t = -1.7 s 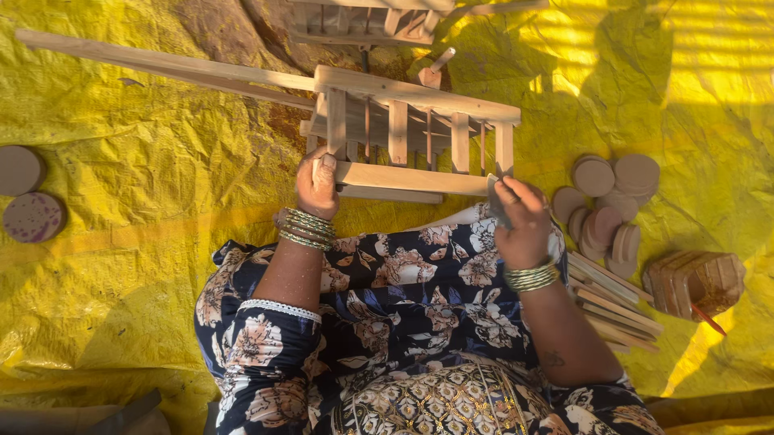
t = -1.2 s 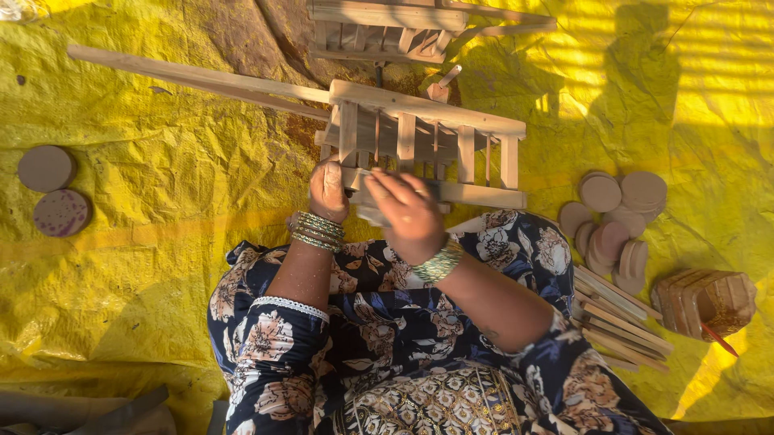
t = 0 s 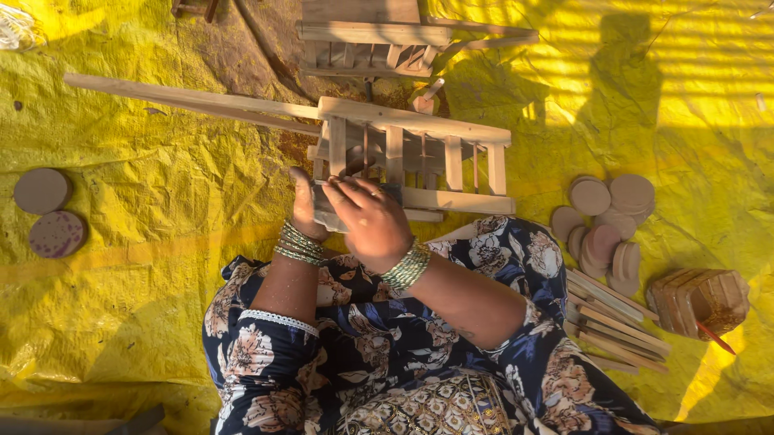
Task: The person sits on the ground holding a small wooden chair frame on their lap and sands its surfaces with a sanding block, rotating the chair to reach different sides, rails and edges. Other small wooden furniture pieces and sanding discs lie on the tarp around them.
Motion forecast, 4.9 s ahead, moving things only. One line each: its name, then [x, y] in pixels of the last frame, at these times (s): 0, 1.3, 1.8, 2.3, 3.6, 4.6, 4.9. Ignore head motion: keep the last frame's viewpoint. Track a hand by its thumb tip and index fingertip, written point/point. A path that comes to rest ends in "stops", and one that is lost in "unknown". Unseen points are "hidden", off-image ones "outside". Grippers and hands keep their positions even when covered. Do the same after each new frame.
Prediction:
gray sanding block: [329, 205] [423, 219] [440, 214] [473, 214] [500, 220] [516, 207] [501, 204]
left hand: [286, 168]/[358, 153] [325, 165]/[362, 154] [324, 166]/[346, 150] [327, 168]/[358, 156] [311, 159]/[353, 148] [331, 162]/[363, 150] [310, 158]/[346, 145]
right hand: [354, 221]/[329, 186] [438, 221]/[415, 194] [452, 219]/[440, 188] [476, 220]/[460, 191] [510, 238]/[511, 200] [473, 211]/[468, 194] [450, 206]/[442, 188]

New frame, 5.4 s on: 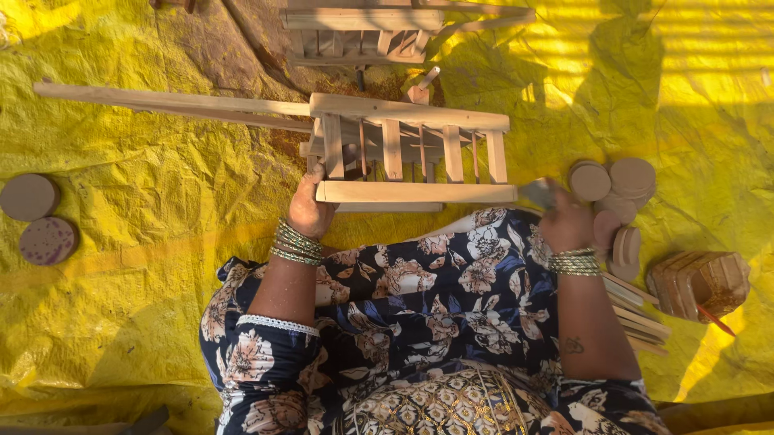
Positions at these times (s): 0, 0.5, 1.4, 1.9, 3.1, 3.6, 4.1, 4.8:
gray sanding block: [536, 193] [427, 146] [376, 179] [334, 157] [421, 202] [425, 167] [449, 146] [466, 118]
left hand: [317, 163]/[343, 147] [328, 170]/[349, 151] [331, 179]/[352, 145] [364, 193]/[367, 165] [344, 197]/[341, 148] [342, 199]/[340, 149] [344, 199]/[344, 150] [342, 200]/[349, 153]
right hand: [547, 205]/[548, 173] [434, 163]/[416, 137] [404, 186]/[375, 173] [366, 174]/[335, 157] [454, 205]/[422, 199] [448, 173]/[420, 168] [478, 153]/[449, 139] [462, 128]/[461, 111]

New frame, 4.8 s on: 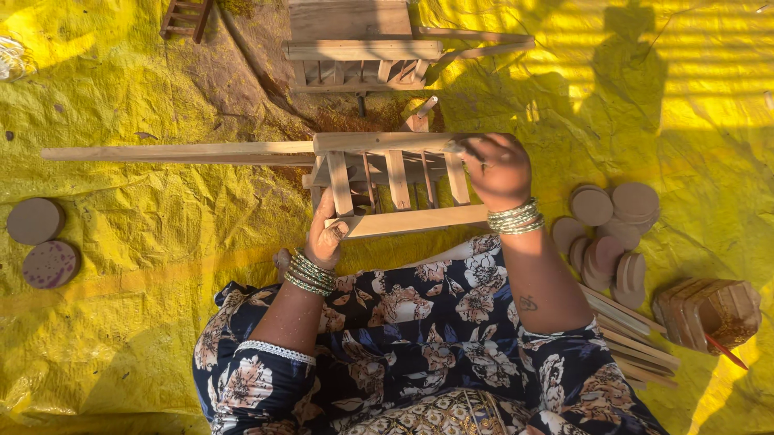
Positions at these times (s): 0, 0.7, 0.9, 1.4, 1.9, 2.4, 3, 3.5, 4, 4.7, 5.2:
gray sanding block: [462, 147] [497, 144] [474, 145] [500, 141] [480, 162] [523, 150] [355, 177] [528, 154] [510, 201] [518, 213] [515, 163]
right hand: [458, 158]/[457, 141] [507, 146]/[506, 139] [476, 153]/[475, 141] [500, 144]/[509, 134] [485, 160]/[484, 146] [545, 154]/[530, 135] [380, 191]/[356, 161] [540, 165]/[534, 132] [525, 206]/[526, 195] [523, 213]/[512, 206] [533, 168]/[520, 153]

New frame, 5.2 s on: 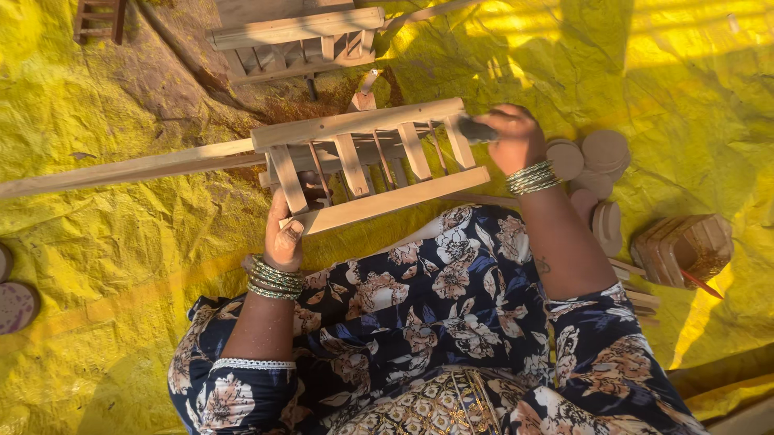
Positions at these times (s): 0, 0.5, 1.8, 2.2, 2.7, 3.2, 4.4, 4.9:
gray sanding block: [476, 129] [408, 140] [326, 153] [407, 147] [384, 163] [444, 182] [534, 167] [461, 174]
left hand: [294, 228]/[306, 179] [294, 231]/[306, 180] [279, 225]/[240, 161] [290, 223]/[272, 157] [287, 220]/[270, 162] [294, 223]/[271, 156] [297, 212]/[272, 158] [294, 216]/[272, 156]
right hand: [495, 132]/[480, 118] [437, 145]/[407, 127] [357, 173]/[344, 154] [439, 148]/[410, 129] [399, 198]/[388, 163] [468, 198]/[450, 169] [529, 179]/[535, 143] [458, 194]/[463, 149]

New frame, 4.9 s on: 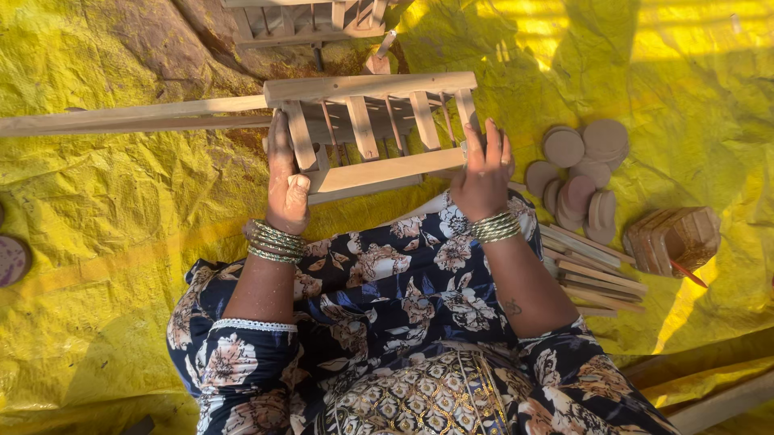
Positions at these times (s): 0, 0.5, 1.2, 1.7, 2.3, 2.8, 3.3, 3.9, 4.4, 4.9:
small wooden cart frame with long poles: [362, 130] [358, 133] [363, 128] [360, 132] [362, 133] [363, 131] [350, 142] [351, 140] [344, 151] [336, 168]
gray sanding block: [467, 151] [310, 214] [459, 160] [470, 141] [428, 145] [518, 106] hidden hidden [464, 103] [395, 82]
left hand: [302, 176]/[280, 117] [291, 181]/[276, 119] [305, 183]/[287, 115] [302, 189]/[279, 118] [311, 194]/[284, 120] [310, 186]/[283, 117] [299, 191]/[270, 122] [312, 191]/[273, 119] [290, 175]/[267, 135] [262, 158]/[238, 166]
right hand: [462, 171]/[470, 125] [322, 222]/[304, 175] [462, 163]/[452, 130] [481, 142]/[467, 126] [447, 158]/[428, 154] [533, 117]/[516, 100] [424, 101]/[419, 93] [429, 106]/[426, 103] [460, 110]/[457, 99] [426, 104]/[400, 70]

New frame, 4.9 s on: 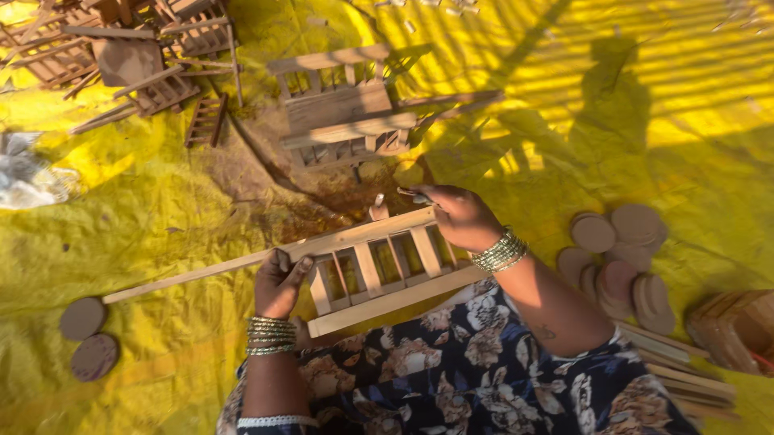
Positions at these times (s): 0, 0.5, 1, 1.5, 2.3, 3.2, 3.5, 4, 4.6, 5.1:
small wooden cart frame with long poles: [369, 267] [372, 273] [380, 272] [389, 296] [326, 233] [306, 244] [335, 245] [343, 243] [365, 247] [365, 242]
gray sanding block: [415, 195] [372, 201] [389, 204] [412, 255] [396, 318] [533, 251] [531, 236] [364, 215] [415, 205] [396, 247]
left hand: [308, 261]/[288, 269] [316, 263]/[291, 278] [262, 257]/[237, 285] [318, 245]/[327, 239] [286, 269]/[246, 221] [291, 271]/[235, 232] [316, 279]/[275, 227] [331, 293]/[293, 228] [360, 296]/[335, 237] [364, 303]/[347, 248]
right hand: [443, 209]/[418, 185] [370, 211]/[365, 192] [386, 208]/[384, 195] [406, 253]/[405, 246] [406, 324]/[404, 322] [528, 254]/[591, 225] [530, 242]/[559, 208] [386, 240]/[368, 220] [410, 236]/[402, 231] [417, 258]/[408, 254]

